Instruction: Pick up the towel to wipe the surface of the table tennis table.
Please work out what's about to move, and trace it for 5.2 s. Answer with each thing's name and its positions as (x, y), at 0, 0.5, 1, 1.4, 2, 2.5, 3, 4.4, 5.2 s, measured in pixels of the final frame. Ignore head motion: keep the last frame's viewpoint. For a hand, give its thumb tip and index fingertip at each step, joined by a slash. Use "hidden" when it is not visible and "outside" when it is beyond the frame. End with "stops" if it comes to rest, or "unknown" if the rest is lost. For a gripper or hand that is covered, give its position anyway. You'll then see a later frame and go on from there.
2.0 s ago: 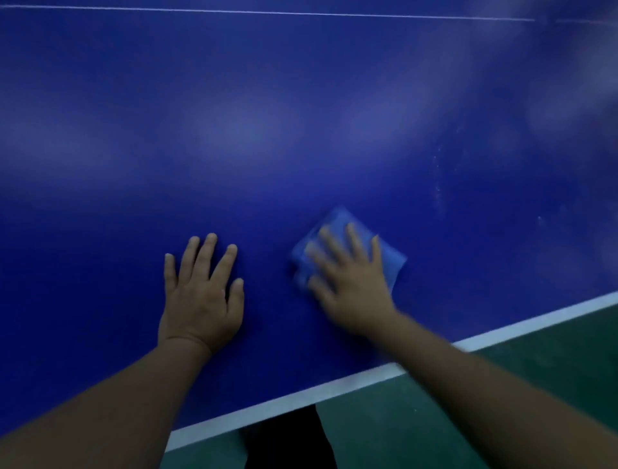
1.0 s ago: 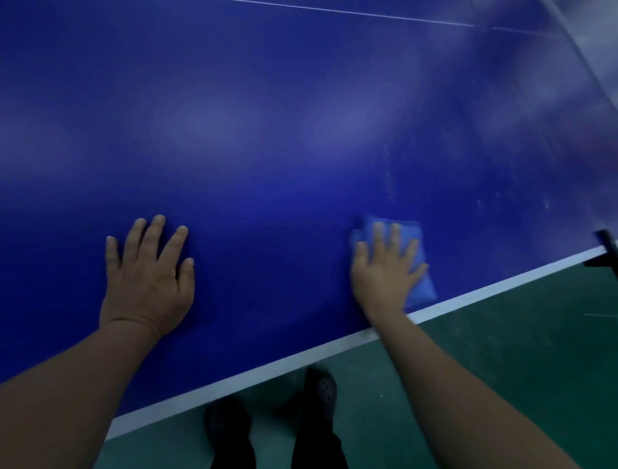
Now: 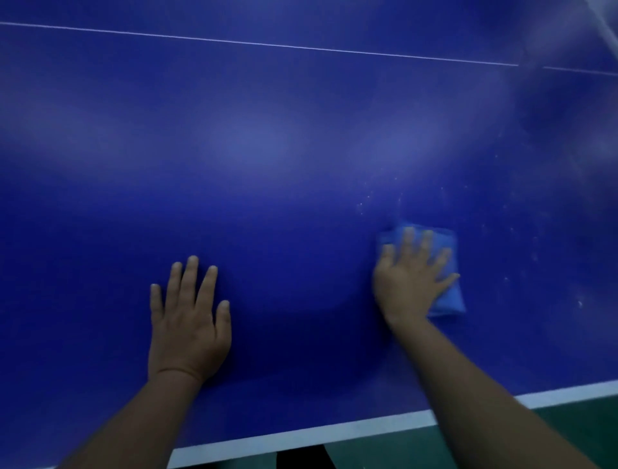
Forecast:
blue folded towel: (421, 270) (446, 275) (404, 192) (337, 202) (329, 176) (420, 144) (399, 143) (373, 68) (371, 126)
left hand: (224, 301)/(208, 268) (228, 283)/(209, 254) (226, 284)/(207, 257) (235, 257)/(211, 245) (267, 168)/(243, 147) (270, 171)/(254, 153) stops
right hand: (391, 249)/(410, 232) (407, 264)/(420, 243) (373, 183)/(383, 165) (308, 215)/(304, 193) (296, 176)/(302, 155) (393, 128)/(411, 117) (368, 136)/(381, 120) (348, 69)/(352, 53) (352, 146)/(343, 127)

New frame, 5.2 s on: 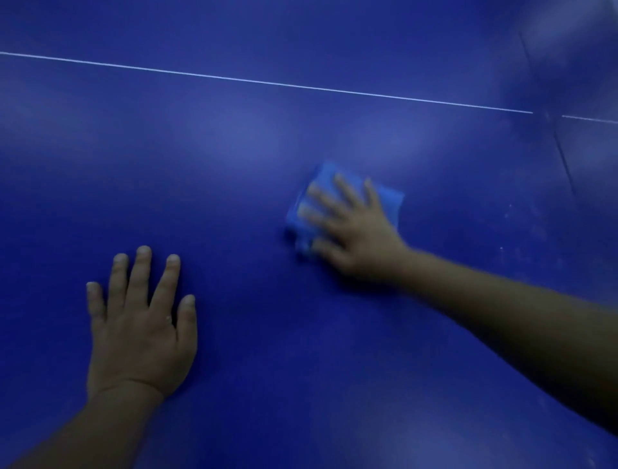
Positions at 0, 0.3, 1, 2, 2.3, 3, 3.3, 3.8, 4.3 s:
blue folded towel: (343, 211) (446, 188) (360, 335) outside outside (530, 359) outside outside (612, 412)
left hand: (187, 295)/(167, 258) (190, 296)/(167, 257) (198, 308)/(168, 255) outside/(250, 460) outside/(249, 460) (399, 434)/(383, 377) (401, 432)/(382, 377) (399, 432)/(379, 375) (398, 431)/(377, 374)
right hand: (314, 240)/(305, 205) (409, 188)/(416, 160) (313, 349)/(319, 302) outside outside (495, 338)/(511, 310) (583, 468)/(598, 450) outside/(611, 466) (583, 380)/(602, 362)

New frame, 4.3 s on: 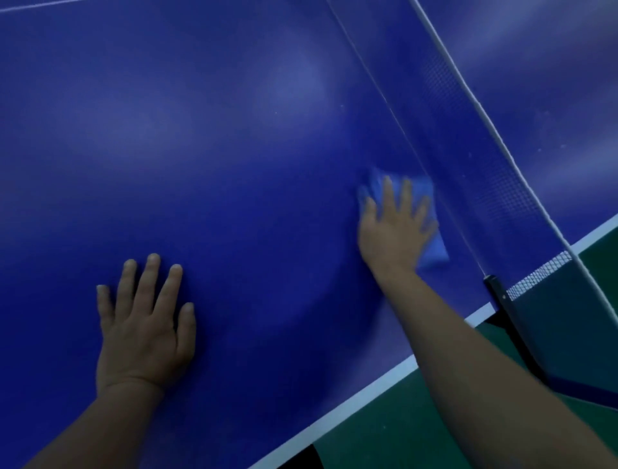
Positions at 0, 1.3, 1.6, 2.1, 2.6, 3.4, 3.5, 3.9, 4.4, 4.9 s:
blue folded towel: (404, 219) (487, 344) (484, 339) (484, 342) (349, 284) (291, 212) (260, 189) (253, 147) (228, 42) outside
left hand: (187, 304)/(171, 268) (190, 304)/(172, 266) (189, 304)/(172, 266) (188, 304)/(172, 267) (188, 306)/(172, 267) (174, 239)/(158, 219) (171, 195)/(151, 180) (172, 140)/(136, 122) (177, 148)/(152, 132) (177, 146)/(151, 129)
right hand: (372, 202)/(391, 182) (489, 333)/(498, 320) (484, 330)/(493, 318) (496, 338)/(491, 343) (319, 293)/(327, 260) (268, 242)/(252, 208) (244, 218)/(218, 192) (245, 176)/(216, 159) (201, 55)/(192, 35) outside

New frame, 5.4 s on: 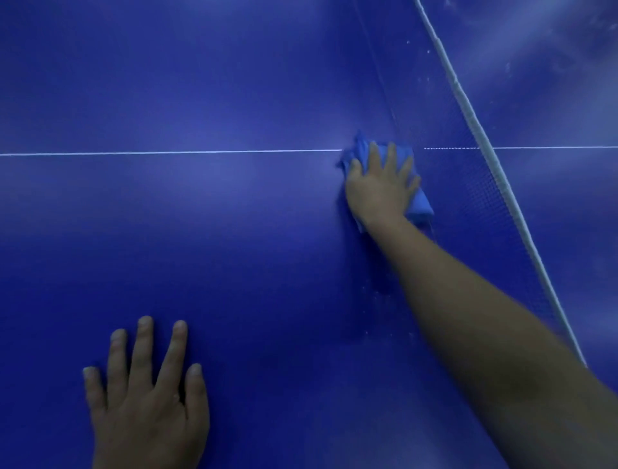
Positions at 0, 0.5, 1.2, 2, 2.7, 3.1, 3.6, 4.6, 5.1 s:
blue folded towel: (387, 184) (392, 204) (345, 338) (360, 255) (418, 278) (465, 440) outside outside outside
left hand: (192, 364)/(172, 323) (193, 362)/(175, 324) (194, 365)/(175, 323) (196, 364)/(175, 324) (199, 369)/(176, 323) (193, 379)/(174, 332) outside outside outside
right hand: (356, 162)/(375, 147) (361, 183)/(379, 164) (328, 375)/(298, 344) (321, 261)/(323, 228) (385, 257)/(400, 231) (421, 416)/(437, 372) outside outside outside

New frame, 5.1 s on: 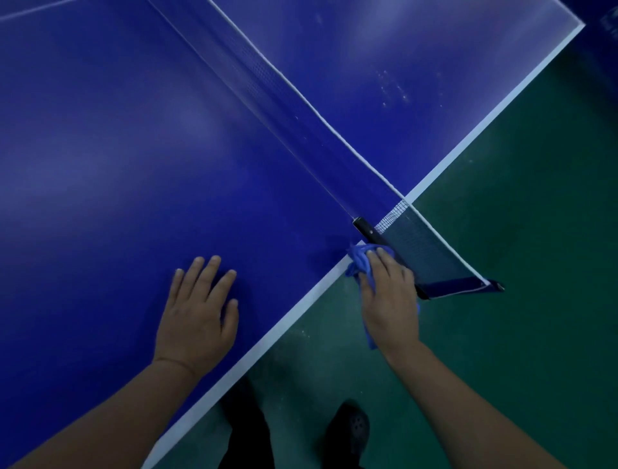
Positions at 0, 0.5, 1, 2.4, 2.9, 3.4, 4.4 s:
blue folded towel: (377, 280) (515, 323) (531, 196) (392, 63) (412, 104) (329, 93) (378, 196)
left hand: (231, 300)/(227, 274) (423, 308)/(404, 276) (523, 216)/(491, 194) (407, 193)/(371, 206) (416, 214)/(383, 224) (415, 225)/(384, 235) (430, 225)/(398, 242)
right hand: (365, 277)/(372, 257) (525, 335)/(500, 294) (534, 190)/(507, 169) (378, 67)/(366, 53) (397, 111)/(384, 95) (316, 104)/(299, 87) (390, 219)/(362, 220)

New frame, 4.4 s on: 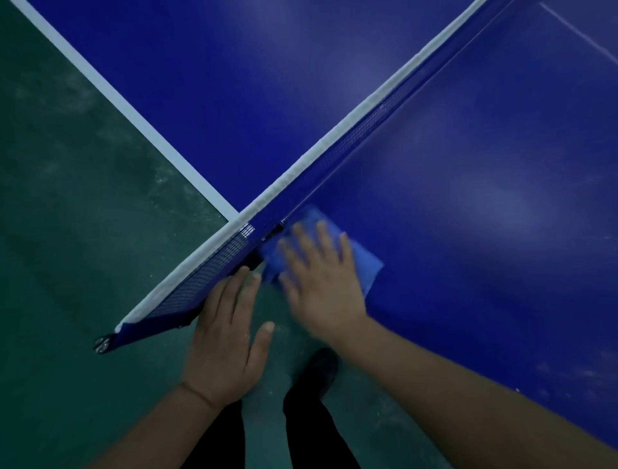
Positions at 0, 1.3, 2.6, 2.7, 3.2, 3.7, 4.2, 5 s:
blue folded towel: (323, 261) (533, 216) (545, 136) (594, 136) (549, 48) (511, 68) (524, 31) (591, 79)
left hand: (269, 313)/(252, 275) (396, 219)/(391, 182) (464, 126)/(457, 97) (465, 128)/(453, 102) (456, 132)/(453, 108) (460, 132)/(450, 121) (459, 131)/(449, 121) (456, 140)/(451, 118)
right hand: (290, 273)/(289, 240) (508, 200)/(523, 177) (523, 132)/(521, 113) (568, 121)/(579, 105) (527, 36)/(531, 26) (483, 76)/(479, 55) (497, 30)/(495, 18) (575, 57)/(596, 47)

